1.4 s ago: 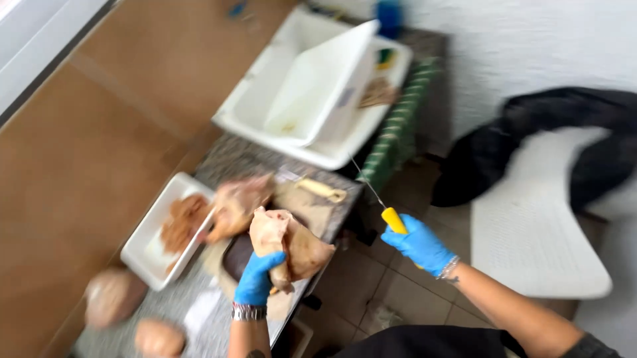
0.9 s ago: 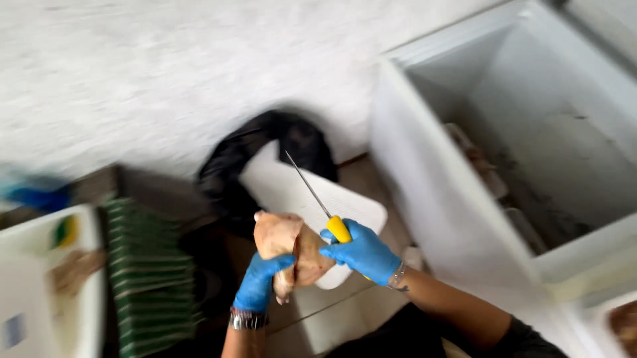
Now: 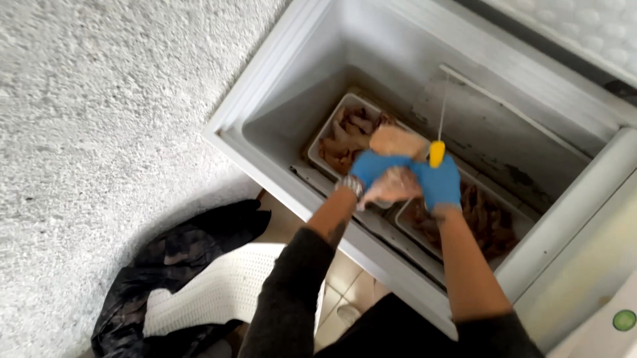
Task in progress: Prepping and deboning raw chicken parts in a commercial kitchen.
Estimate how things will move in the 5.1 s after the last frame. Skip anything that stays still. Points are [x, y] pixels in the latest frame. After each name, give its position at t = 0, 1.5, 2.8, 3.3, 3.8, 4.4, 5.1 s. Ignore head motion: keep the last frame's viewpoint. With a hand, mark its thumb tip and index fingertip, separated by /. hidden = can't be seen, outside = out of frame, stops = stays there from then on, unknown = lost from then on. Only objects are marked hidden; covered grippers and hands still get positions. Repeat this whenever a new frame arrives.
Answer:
yellow-handled knife: [438, 143] outside outside outside outside outside outside
left hand: [402, 169]/[398, 157] outside outside outside outside outside outside
right hand: [416, 166]/[427, 165] outside outside outside outside outside outside

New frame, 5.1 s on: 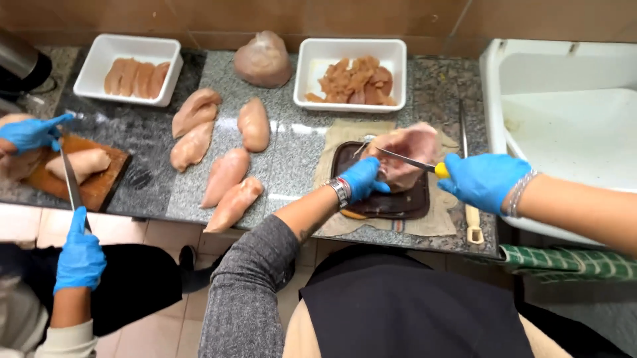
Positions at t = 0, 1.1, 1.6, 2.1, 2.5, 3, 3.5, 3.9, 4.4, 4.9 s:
yellow-handled knife: [436, 169] [408, 167] [380, 167] [436, 130] [350, 112] [396, 122] [401, 110] [371, 133] [367, 132] [381, 132]
raw bone-in chicken carcass: [403, 156] [389, 139] [384, 141] [401, 138] [399, 136] [396, 164] [400, 157] [409, 152] [400, 154] [384, 168]
left hand: [377, 164]/[384, 171] [364, 149]/[372, 156] [364, 168]/[364, 172] [379, 158]/[374, 153] [380, 173]/[373, 165] [385, 196]/[367, 175] [386, 186]/[369, 144] [373, 175]/[364, 176] [380, 189]/[376, 197] [348, 209]/[346, 206]
right hand: [439, 190]/[450, 178] [407, 180]/[417, 171] [390, 188]/[400, 182] [441, 159]/[451, 142] [365, 123]/[364, 115] [395, 160]/[401, 132] [397, 146]/[406, 121] [386, 159]/[388, 143] [386, 156]/[386, 141] [390, 168]/[398, 146]

